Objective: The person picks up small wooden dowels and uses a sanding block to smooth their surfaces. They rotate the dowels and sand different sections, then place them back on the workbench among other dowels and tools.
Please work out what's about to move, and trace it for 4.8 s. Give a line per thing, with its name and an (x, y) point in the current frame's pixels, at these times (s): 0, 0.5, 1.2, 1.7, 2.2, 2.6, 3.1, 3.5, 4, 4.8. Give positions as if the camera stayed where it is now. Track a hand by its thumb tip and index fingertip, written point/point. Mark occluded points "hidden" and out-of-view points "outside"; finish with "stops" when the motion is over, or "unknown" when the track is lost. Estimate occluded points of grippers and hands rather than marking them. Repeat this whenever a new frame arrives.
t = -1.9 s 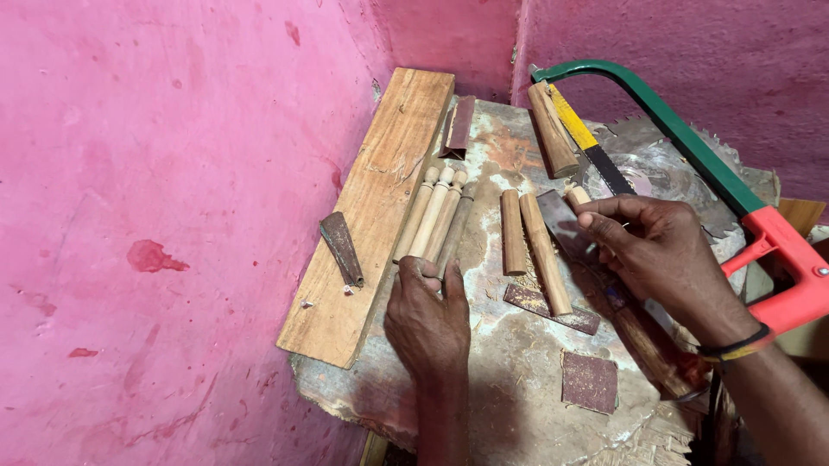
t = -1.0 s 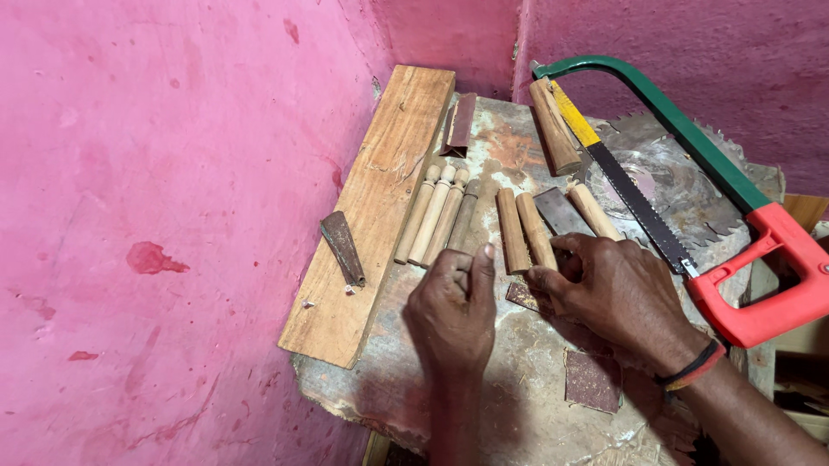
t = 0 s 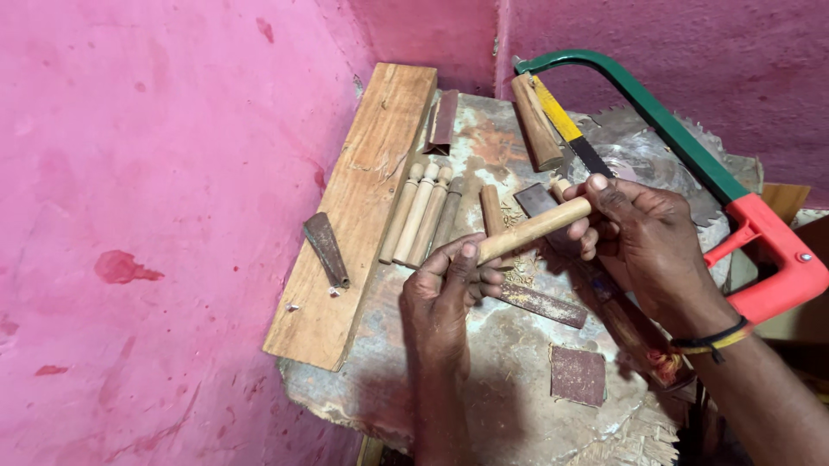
plain light wooden dowel: (531, 230) (532, 267) (505, 266) (510, 264) (590, 246) (587, 244) (586, 242) (555, 257) (564, 242) (564, 241)
square piece of maroon sandpaper: (578, 375) (578, 375) (578, 375) (578, 375) (578, 375) (578, 375) (578, 375) (578, 375) (578, 375) (465, 280)
narrow worn sandpaper strip: (540, 304) (540, 304) (540, 304) (540, 304) (540, 304) (540, 304) (556, 288) (501, 281) (497, 290) (494, 300)
left hand: (471, 247)/(482, 239) (518, 272)/(538, 279) (509, 274)/(508, 269) (503, 270)/(509, 279) (416, 253)/(421, 255) (551, 328)/(535, 290) (543, 303)/(524, 306) (499, 267)/(493, 274) (568, 349)/(562, 310) (450, 271)/(451, 279)
right hand: (599, 182)/(569, 198) (584, 192)/(544, 193) (554, 221)/(511, 220) (522, 247)/(504, 250) (598, 177)/(550, 198) (595, 190)/(540, 192) (596, 196)/(540, 189) (552, 226)/(521, 203) (566, 210)/(535, 187) (567, 213)/(538, 188)

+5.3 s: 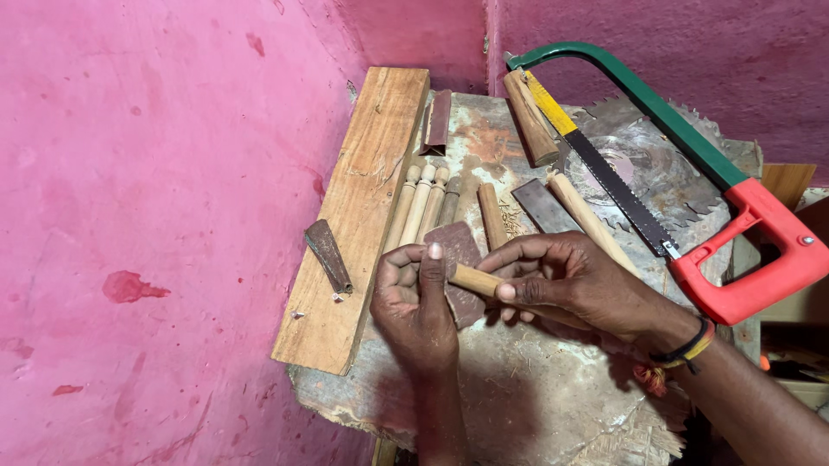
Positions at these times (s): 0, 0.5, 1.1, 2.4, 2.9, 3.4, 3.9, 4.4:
plain light wooden dowel: (512, 293) (527, 284) (525, 279) (496, 268) (511, 265) (485, 272) (482, 285) (476, 283)
square piece of maroon sandpaper: (456, 263) (464, 244) (479, 241) (455, 237) (469, 224) (434, 243) (423, 245) (416, 249)
left hand: (429, 252)/(428, 257) (468, 284)/(465, 231) (456, 254)/(462, 220) (409, 260)/(421, 243) (459, 255)/(459, 242) (423, 245)/(434, 227) (408, 249)/(433, 235) (397, 254)/(417, 235)
right hand: (501, 291)/(478, 276) (518, 257)/(501, 255) (515, 250)/(509, 252) (493, 276)/(485, 251) (508, 255)/(493, 243) (485, 292)/(469, 258) (491, 274)/(459, 296) (489, 269)/(477, 296)

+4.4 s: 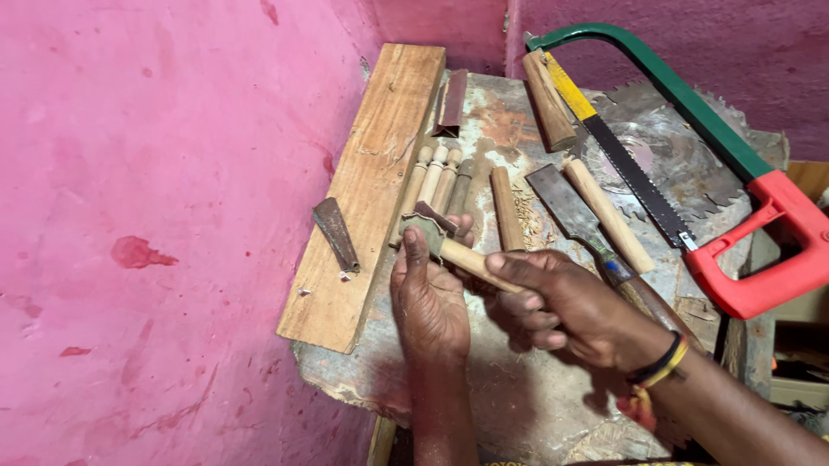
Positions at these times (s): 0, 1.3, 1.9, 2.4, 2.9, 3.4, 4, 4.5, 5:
right hand: (498, 256)/(485, 282) (502, 266)/(459, 286) (483, 283)/(460, 289) (497, 293)/(481, 260) (492, 285)/(470, 280) (492, 261)/(474, 298) (494, 265)/(476, 293) (492, 305)/(487, 261) (488, 292)/(478, 249)

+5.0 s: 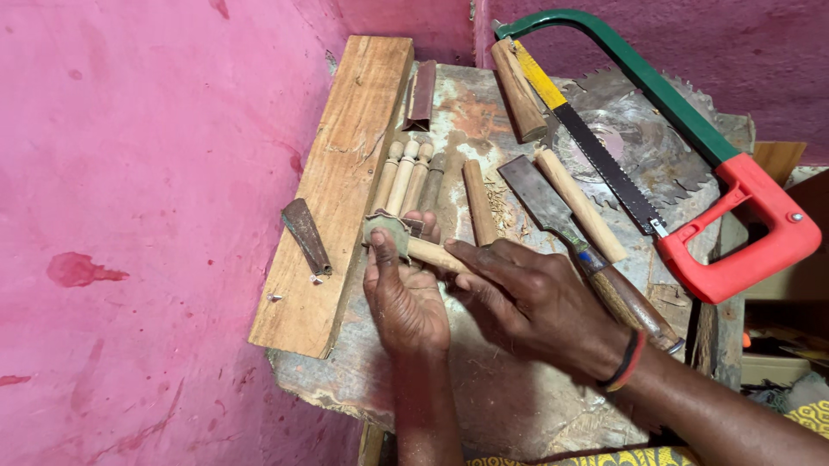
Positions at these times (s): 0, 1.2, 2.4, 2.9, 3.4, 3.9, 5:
right hand: (464, 288)/(452, 245) (479, 257)/(457, 245) (467, 251)/(436, 277) (475, 255)/(472, 291) (474, 271)/(461, 256) (469, 284)/(462, 258) (470, 262)/(456, 293)

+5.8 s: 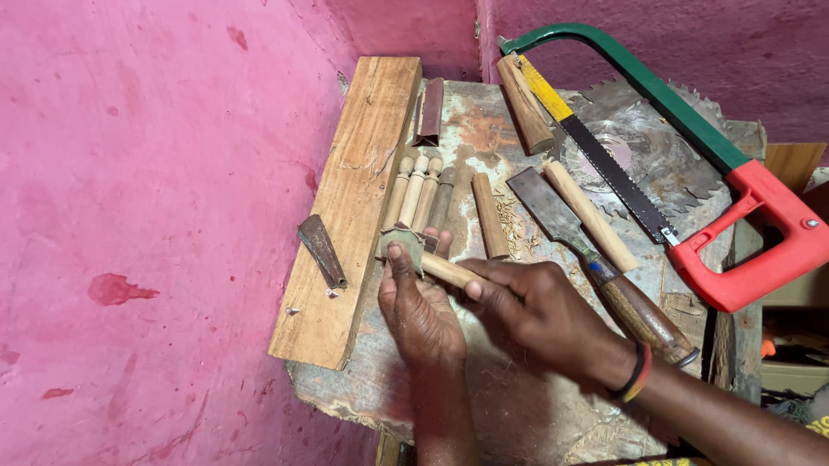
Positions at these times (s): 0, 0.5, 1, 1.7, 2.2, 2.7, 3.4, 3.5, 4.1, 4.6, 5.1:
right hand: (477, 288)/(463, 272) (471, 275)/(476, 308) (481, 263)/(451, 294) (471, 295)/(464, 268) (486, 291)/(470, 274) (479, 285)/(460, 274) (494, 267)/(472, 265) (478, 297)/(473, 263) (474, 282)/(455, 289) (483, 262)/(474, 300) (471, 264)/(446, 288)

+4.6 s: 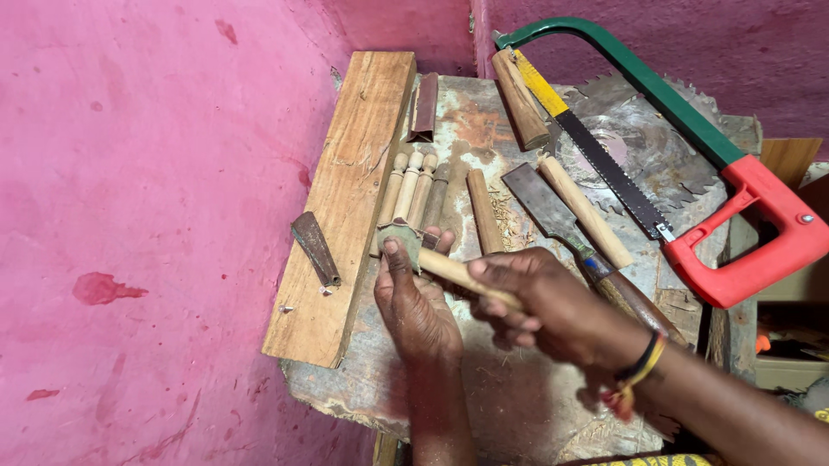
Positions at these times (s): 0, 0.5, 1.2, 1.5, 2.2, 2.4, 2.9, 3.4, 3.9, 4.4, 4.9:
right hand: (478, 258)/(469, 297) (466, 261)/(441, 285) (469, 288)/(459, 269) (469, 263)/(458, 284) (463, 293)/(455, 260) (472, 260)/(454, 286) (469, 265)/(453, 287) (472, 270)/(464, 294) (471, 269)/(458, 291) (470, 279)/(472, 306) (470, 274)/(468, 303)

